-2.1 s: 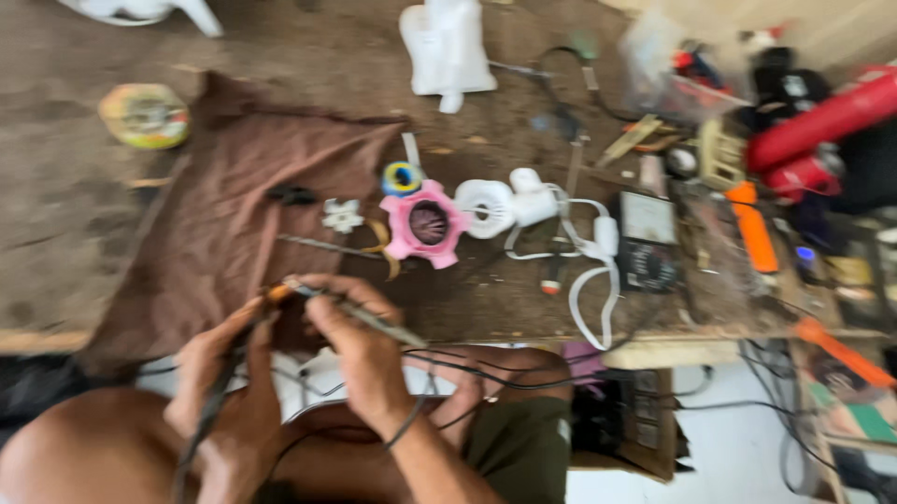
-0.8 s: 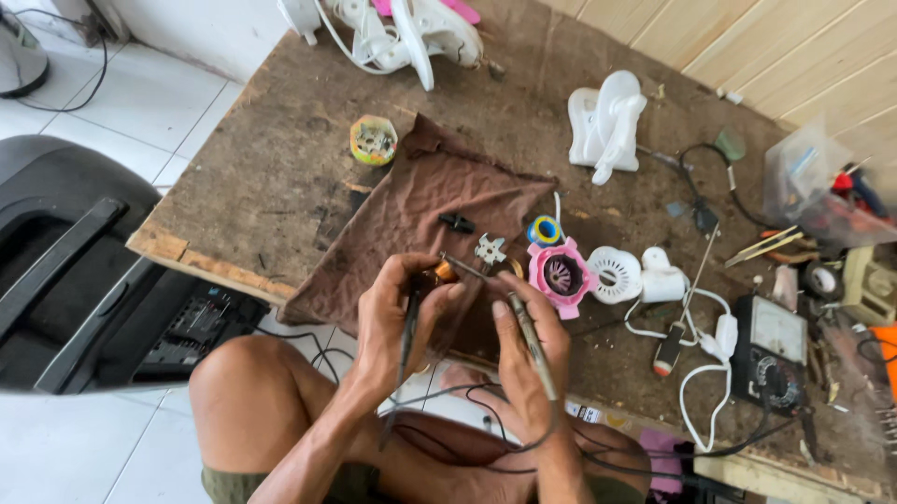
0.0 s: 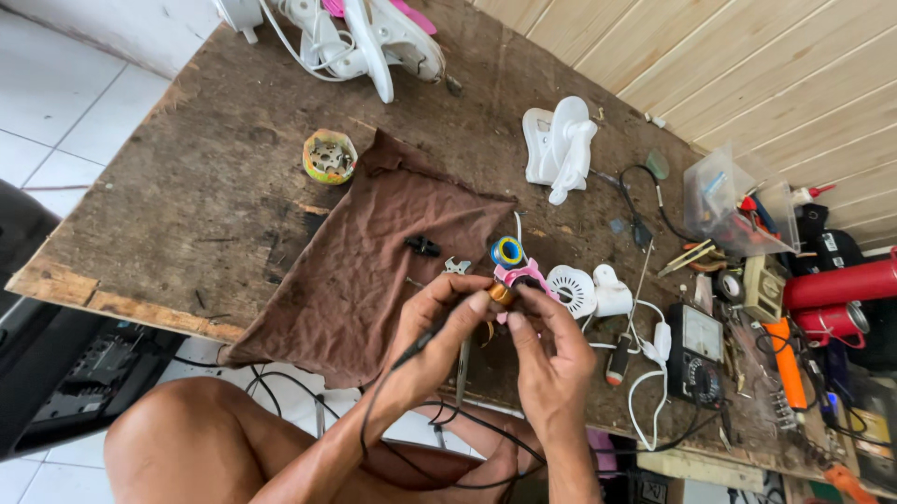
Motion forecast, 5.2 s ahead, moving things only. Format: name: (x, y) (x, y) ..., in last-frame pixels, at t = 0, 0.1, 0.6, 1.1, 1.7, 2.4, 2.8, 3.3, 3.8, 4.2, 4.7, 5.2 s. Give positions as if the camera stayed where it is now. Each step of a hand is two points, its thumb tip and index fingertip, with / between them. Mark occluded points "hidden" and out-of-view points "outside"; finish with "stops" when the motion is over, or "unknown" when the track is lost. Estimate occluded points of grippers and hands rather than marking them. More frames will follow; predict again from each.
small copper motor coil: (500, 293) (499, 294) (515, 299) (511, 304) (511, 309) (511, 306) (508, 308) (499, 311) stops
black multimeter probe: (425, 340) (423, 338) (431, 348) (435, 352) (437, 358) (433, 350) (432, 347) (424, 338) stops
left hand: (485, 299)/(497, 290) (479, 296)/(491, 289) (490, 312)/(494, 300) (496, 320)/(497, 318) (494, 324)/(496, 328) (490, 315)/(499, 303) (490, 316)/(494, 302) (483, 308)/(486, 305) (483, 310)/(486, 306) (486, 312)/(485, 305) stops
right hand: (515, 317)/(522, 289) (514, 316)/(518, 287) (516, 317)/(530, 289) (515, 321)/(530, 293) (515, 325)/(526, 298) (513, 326)/(526, 298) (508, 325)/(523, 296) (504, 325)/(516, 302) stops

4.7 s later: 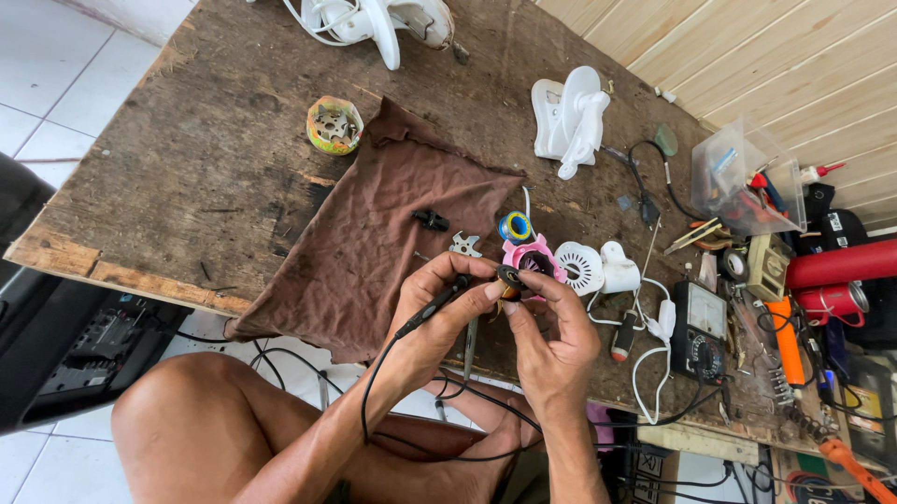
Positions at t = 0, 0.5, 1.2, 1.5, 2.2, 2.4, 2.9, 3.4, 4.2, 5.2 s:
black multimeter probe: (430, 308) (430, 308) (455, 328) (462, 339) (438, 314) (434, 311) (462, 343) (460, 340) (437, 318) (436, 317)
left hand: (499, 288)/(491, 278) (498, 287)/(490, 277) (504, 294)/(496, 273) (504, 299)/(503, 277) (504, 288)/(496, 264) (498, 289)/(491, 266) (504, 307)/(502, 276) (511, 303)/(501, 271) (502, 296)/(494, 266) (497, 293)/(490, 269)
right hand: (511, 302)/(524, 277) (506, 301)/(520, 277) (525, 295)/(524, 270) (522, 287)/(519, 280) (527, 278)/(521, 267) (526, 284)/(523, 268) (519, 284)/(518, 274) (538, 281)/(528, 280) (491, 295)/(511, 266) (493, 289)/(508, 271)

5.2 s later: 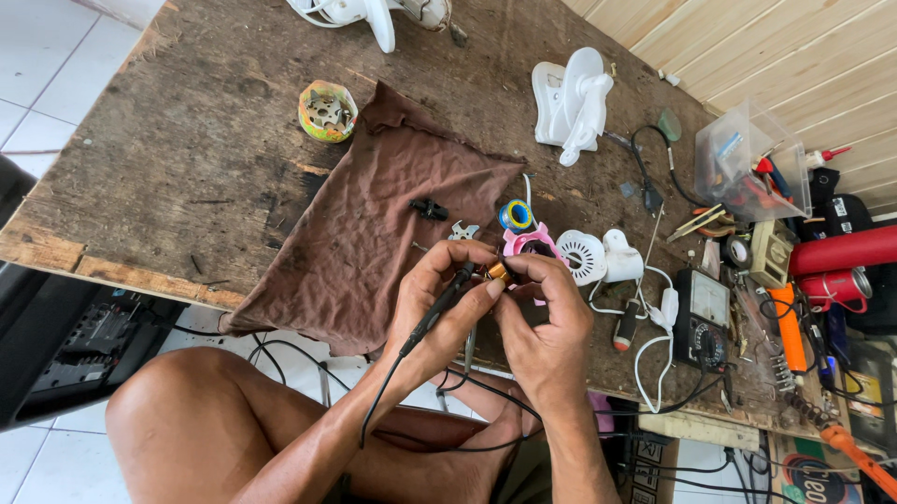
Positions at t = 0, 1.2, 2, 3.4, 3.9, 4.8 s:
black multimeter probe: (436, 309) (438, 322) (413, 291) (412, 289) (412, 286) (418, 294)
left hand: (498, 284)/(491, 260) (496, 283)/(492, 277) (473, 259)/(474, 239) (470, 265)/(478, 246) (473, 264)/(473, 244) (480, 263)/(480, 255)
right hand: (494, 281)/(509, 261) (496, 280)/(509, 258) (501, 288)/(517, 256) (515, 284)/(513, 279) (532, 289)/(541, 270) (499, 282)/(509, 255)

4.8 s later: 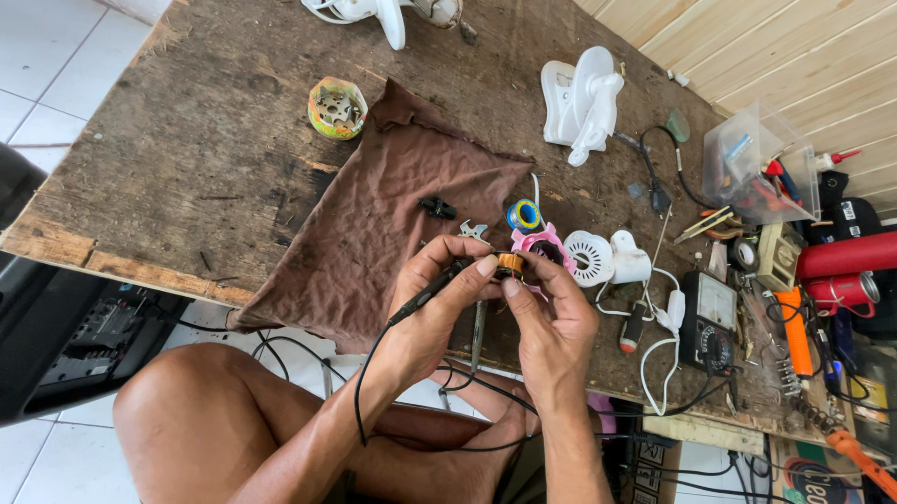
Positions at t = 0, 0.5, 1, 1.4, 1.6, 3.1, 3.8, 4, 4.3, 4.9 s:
small copper motor coil: (509, 265) (498, 277) (500, 273) (495, 278) (497, 281) (457, 226) (470, 236) stops
black multimeter probe: (426, 293) (416, 290) (416, 289) (422, 300) (432, 308) (424, 286) (449, 278) (441, 271) (442, 280) (442, 295)
rimless magnifying lens: (678, 126) (678, 126) (678, 126) (678, 126) (678, 126) (678, 126) (678, 126) (678, 126) (689, 123) (748, 122)
black analog multimeter: (709, 322) (709, 322) (709, 322) (709, 322) (709, 322) (724, 319) (701, 311) (723, 305) (718, 308) (711, 314)
left hand: (490, 262)/(489, 254) (479, 262)/(495, 254) (480, 261)/(486, 249) (484, 266)/(486, 261) (483, 265)/(486, 266) (467, 242)/(457, 209) (481, 249)/(469, 217) (470, 253)/(455, 217) unknown
right hand: (508, 281)/(518, 254) (501, 294)/(508, 262) (504, 288)/(508, 260) (495, 295)/(500, 265) (496, 297)/(500, 267) (689, 333)/(731, 324) (689, 321)/(727, 311) (716, 293)/(748, 283) (690, 133)/(693, 139) (724, 121)/(739, 129)

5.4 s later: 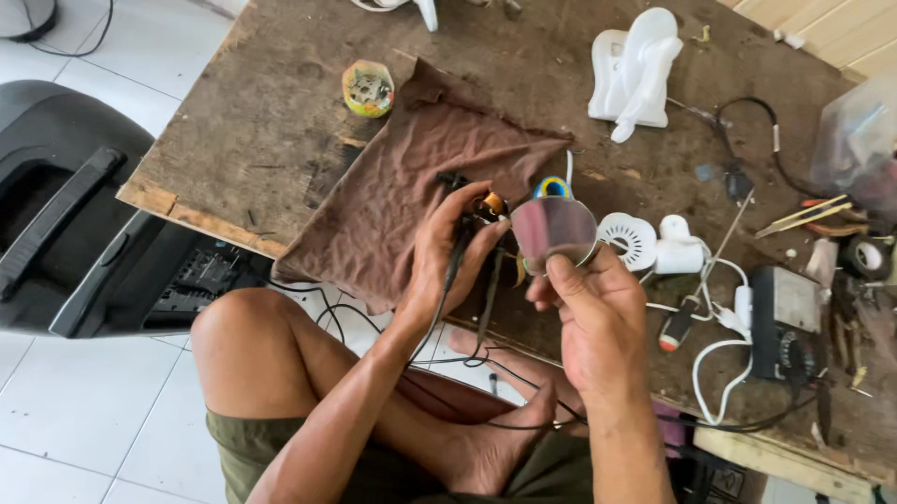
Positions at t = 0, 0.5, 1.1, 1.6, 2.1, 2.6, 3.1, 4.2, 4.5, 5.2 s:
small copper motor coil: (491, 206) (494, 197) (496, 204) (498, 201) (496, 200) (496, 199) (490, 196) (470, 187) stops
black multimeter probe: (455, 259) (456, 256) (463, 251) (458, 251) (457, 246) (457, 247) (444, 250) (412, 239) (407, 238) (416, 239)
rimless magnifying lens: (554, 232) (508, 244) (514, 248) (514, 248) (513, 250) (511, 250) (514, 252) (489, 231) (487, 237) (497, 233)
left hand: (501, 220)/(486, 175) (490, 220)/(495, 179) (493, 224)/(494, 185) (492, 221)/(493, 187) (495, 215)/(496, 187) (494, 214)/(496, 189) (493, 209)/(494, 184) (457, 189)/(487, 188) (452, 186)/(485, 204) (465, 191)/(476, 207)
right hand: (553, 253)/(552, 248) (512, 280)/(514, 269) (516, 285)/(519, 274) (517, 288)/(522, 277) (518, 290)/(522, 278) (514, 290)/(520, 278) (516, 292)/(521, 278) (495, 275)/(501, 258) (493, 279)/(499, 263) (501, 276)/(508, 262)

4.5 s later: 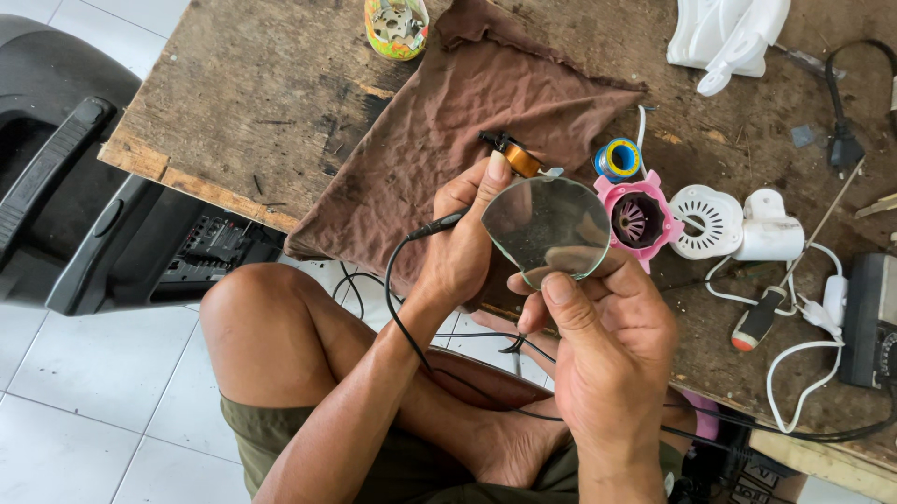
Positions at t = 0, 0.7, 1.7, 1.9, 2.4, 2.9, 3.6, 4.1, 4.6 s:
small copper motor coil: (521, 160) (527, 162) (545, 172) (546, 171) (543, 174) (544, 174) (549, 171) (557, 182) (565, 190)
black multimeter probe: (442, 224) (451, 225) (481, 244) (483, 245) (487, 240) (485, 240) (496, 231) (502, 245) (509, 251)
rimless magnifying lens: (548, 230) (561, 225) (565, 227) (568, 227) (577, 226) (579, 227) (691, 304) (697, 308) (704, 312)
left hand: (501, 160)/(538, 183) (515, 167)/(526, 186) (553, 195)/(544, 166) (556, 193)/(544, 164) (555, 191)/(543, 160) (557, 193)/(544, 159) (558, 197)/(547, 144) (567, 209)/(557, 160) (570, 217)/(570, 160)
right hand: (553, 283)/(559, 261) (565, 280)/(571, 260) (570, 281)/(575, 263) (571, 280)/(577, 261) (579, 280)/(586, 263) (580, 283)/(589, 262) (690, 336)/(698, 323) (684, 287)/(689, 279) (597, 188)/(587, 193)

